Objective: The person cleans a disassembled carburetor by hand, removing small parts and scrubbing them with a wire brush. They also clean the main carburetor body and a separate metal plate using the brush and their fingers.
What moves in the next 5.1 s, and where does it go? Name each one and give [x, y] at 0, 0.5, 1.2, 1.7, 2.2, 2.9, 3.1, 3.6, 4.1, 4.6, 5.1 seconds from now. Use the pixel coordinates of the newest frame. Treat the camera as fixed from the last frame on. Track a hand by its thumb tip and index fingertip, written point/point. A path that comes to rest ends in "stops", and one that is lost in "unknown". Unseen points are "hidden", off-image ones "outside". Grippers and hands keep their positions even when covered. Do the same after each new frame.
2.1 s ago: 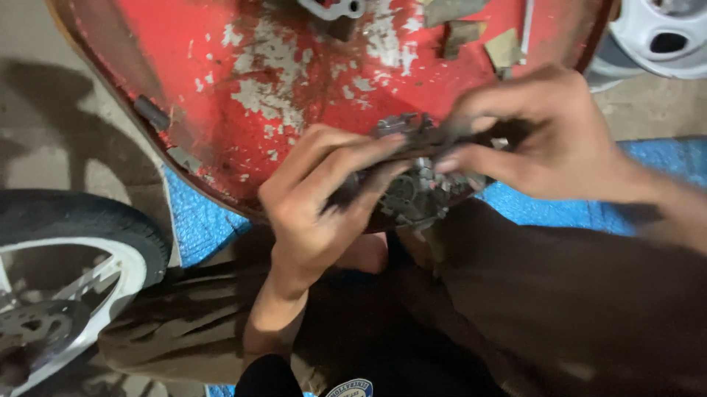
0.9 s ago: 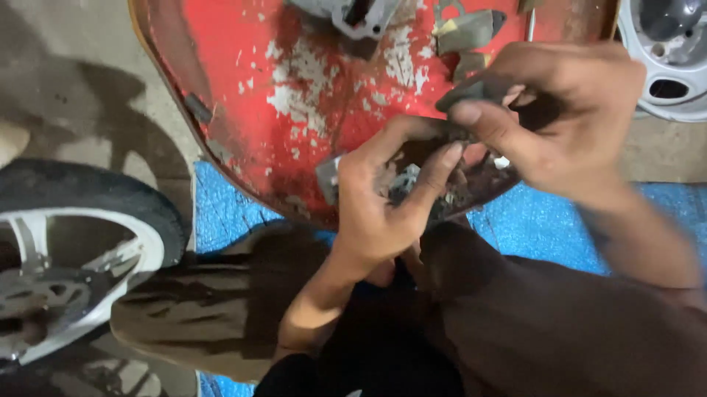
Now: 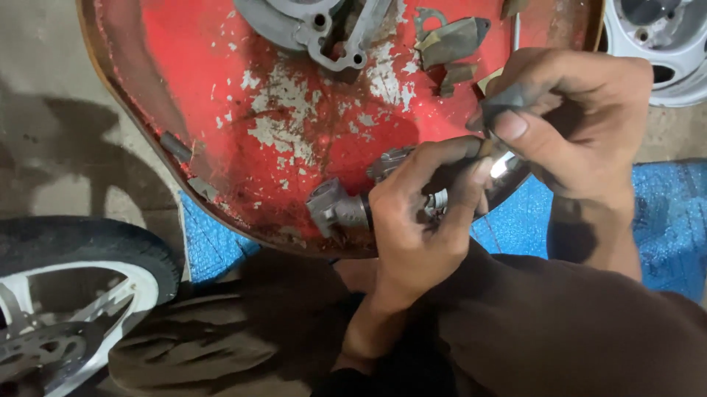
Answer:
small brass carburetor jet: [486, 148] [481, 146] [476, 151] [475, 154] [478, 161] [475, 162] [480, 159] [474, 162] [477, 159] [478, 156] [484, 156]
small gray piece of sandpaper: [504, 106] [503, 114] [492, 126] [490, 125] [490, 136] [489, 141] [490, 121] [484, 132] [486, 128] [485, 120] [491, 111]
right hand: [499, 124]/[515, 119] [490, 133]/[497, 121] [477, 144]/[506, 131] [475, 145]/[503, 138] [484, 161]/[512, 143] [479, 161]/[511, 138] [481, 139]/[515, 138] [473, 153]/[503, 143] [475, 145]/[512, 144] [476, 138]/[510, 143] [493, 125]/[517, 142]

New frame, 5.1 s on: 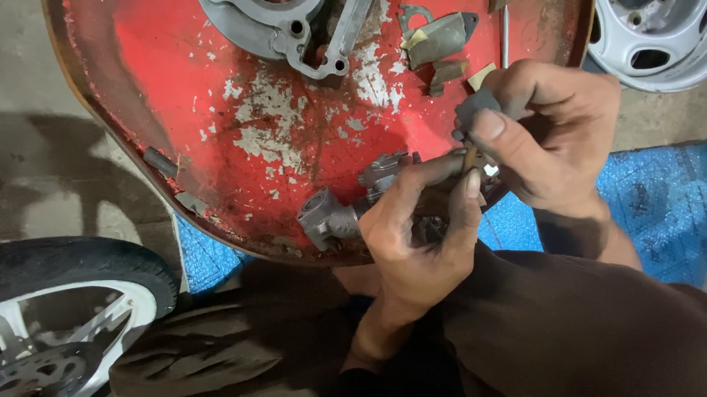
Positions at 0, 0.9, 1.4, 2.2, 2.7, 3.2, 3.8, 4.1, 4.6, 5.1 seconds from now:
small brass carburetor jet: [470, 159] [460, 157] [462, 159] [477, 183] [477, 166] [475, 164] [475, 158] [486, 162] [483, 168] [474, 167]
small gray piece of sandpaper: [476, 111] [492, 149] [483, 145] [486, 191] [531, 133] [550, 157] [496, 150] [504, 156] [501, 152] [498, 158]
left hand: [475, 182]/[460, 158] [467, 183]/[460, 166] [462, 187]/[463, 162] [463, 187]/[464, 170] [471, 183]/[459, 163] [477, 188]/[458, 164] [471, 183]/[457, 163] [479, 187]/[466, 170] [475, 195]/[469, 184] [473, 193]/[455, 175]
right hand: [479, 125]/[504, 141] [506, 163]/[511, 161] [490, 152]/[500, 138] [483, 193]/[467, 170] [521, 156]/[534, 128] [553, 164]/[544, 151] [478, 168]/[491, 131] [498, 174]/[492, 144] [490, 172]/[480, 152] [495, 169]/[469, 144]

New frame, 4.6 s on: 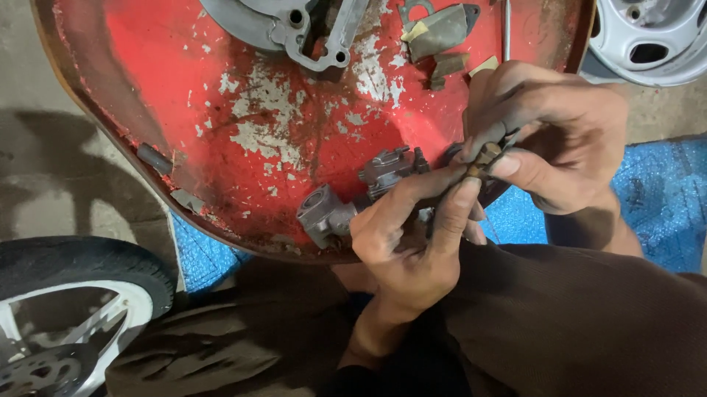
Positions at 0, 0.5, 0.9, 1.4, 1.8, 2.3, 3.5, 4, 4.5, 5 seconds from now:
small brass carburetor jet: [482, 162] [473, 162] [472, 157] [469, 153] [480, 154] [475, 151] [477, 157] [484, 162] stops
small gray piece of sandpaper: [499, 147] [496, 153] [491, 149] [487, 146] [494, 151] [488, 147] [521, 158] [502, 160] [496, 149] [505, 142]
left hand: [473, 190]/[467, 179] [471, 188]/[453, 170] [469, 182]/[451, 165] [470, 180]/[449, 166] [475, 178]/[461, 167] [476, 178]/[458, 167] [477, 177]/[456, 172] [487, 186]/[469, 175] [487, 180]/[467, 175] [485, 182]/[465, 179]
right hand: [488, 167]/[478, 147] [494, 163]/[466, 138] [473, 165]/[472, 135] [474, 167]/[488, 138] [481, 177]/[477, 139] [483, 167]/[490, 144] [505, 153]/[510, 155] [474, 175]/[475, 139] [493, 151]/[478, 133] [506, 137]/[467, 134]

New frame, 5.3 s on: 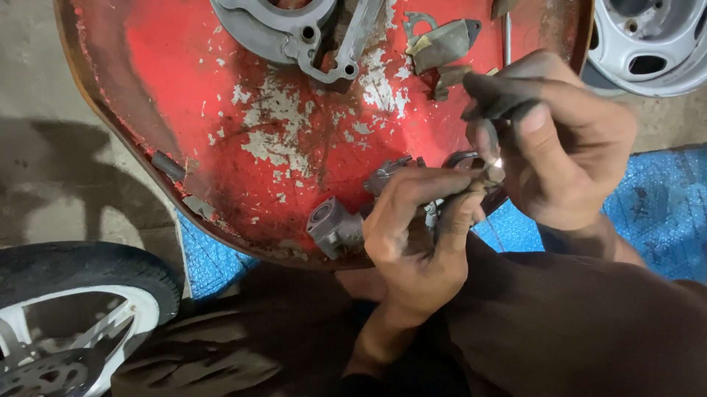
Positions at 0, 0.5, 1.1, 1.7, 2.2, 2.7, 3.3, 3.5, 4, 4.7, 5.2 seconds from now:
small brass carburetor jet: [488, 178] [489, 193] [478, 192] [463, 181] [465, 185] [468, 186] [464, 190] [465, 185] [460, 182] [460, 187] hidden
small gray piece of sandpaper: [503, 108] [504, 142] [495, 173] [475, 189] [486, 185] [493, 178] [476, 204] [482, 191] [475, 192] [475, 200] [472, 207]
left hand: [479, 196]/[468, 180] [493, 210]/[473, 187] [470, 196]/[444, 182] [460, 196]/[454, 182] [461, 197]/[457, 178] [468, 192]/[460, 180] [458, 200]/[456, 181] [454, 199]/[453, 179] [450, 197]/[453, 179] [451, 202]/[456, 179] [457, 197]/[455, 179]
right hand: [523, 112]/[484, 91] [510, 146]/[568, 118] [502, 163]/[510, 166] [479, 184]/[480, 191] [504, 190]/[489, 195] [513, 178]/[513, 176] [473, 240]/[473, 222] [475, 196]/[477, 207] [472, 222]/[468, 203] [477, 226]/[463, 212] [457, 220]/[458, 229]

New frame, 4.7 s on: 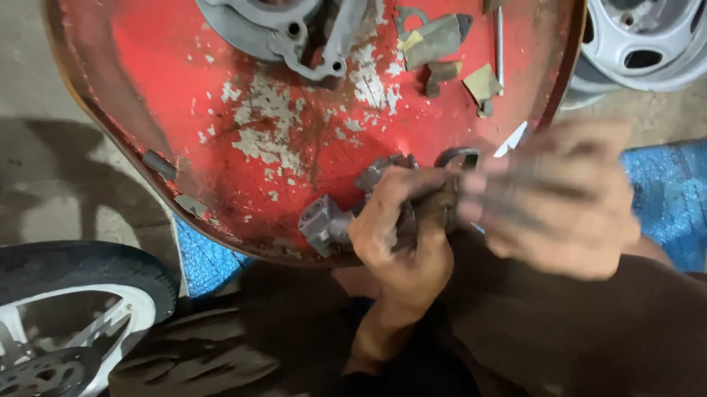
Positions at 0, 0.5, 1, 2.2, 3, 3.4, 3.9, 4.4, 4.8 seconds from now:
small gray piece of sandpaper: [468, 196] [463, 204] [466, 200] [470, 180] [494, 181] [482, 176] [478, 197] [471, 195] [471, 203]
left hand: [444, 199]/[449, 176] [450, 194]/[448, 176] [449, 190]/[449, 177] [453, 185]/[452, 175] [456, 188]/[444, 177] [457, 196]/[448, 189] [452, 200]/[449, 185] [457, 192]/[450, 182] [459, 192]/[453, 181]
right hand: [470, 223]/[456, 209] [450, 217]/[451, 226] [461, 221]/[459, 212] [478, 179]/[471, 189] [500, 221]/[506, 176] [482, 185]/[481, 183] [474, 235]/[473, 214] [466, 210]/[464, 206] [462, 227]/[454, 221]

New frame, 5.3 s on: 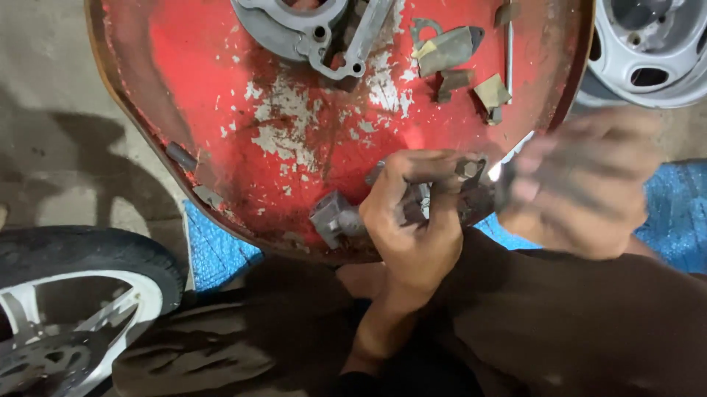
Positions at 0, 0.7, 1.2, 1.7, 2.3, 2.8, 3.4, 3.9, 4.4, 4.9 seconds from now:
small brass carburetor jet: [467, 170] [467, 175] [466, 179] hidden hidden [454, 182] hidden hidden hidden hidden
small gray piece of sandpaper: [507, 185] [482, 183] [478, 188] [470, 187] [470, 182] [501, 75] [418, 103] [415, 104] hidden hidden
left hand: [457, 180]/[449, 171] [450, 194]/[451, 171] [465, 189]/[450, 182] [462, 190]/[449, 181] [468, 191]/[456, 176] [459, 176]/[434, 178] [409, 214]/[392, 193] [438, 121]/[418, 118] [432, 95]/[416, 90] [426, 68]/[407, 67]
right hand: [497, 186]/[514, 186] [485, 167]/[480, 181] [478, 208]/[474, 200] [472, 204]/[461, 192] [455, 201]/[455, 198] [505, 74]/[504, 67] [485, 177]/[493, 144] [464, 234]/[453, 200] [455, 215]/[456, 178] [450, 217]/[456, 154]

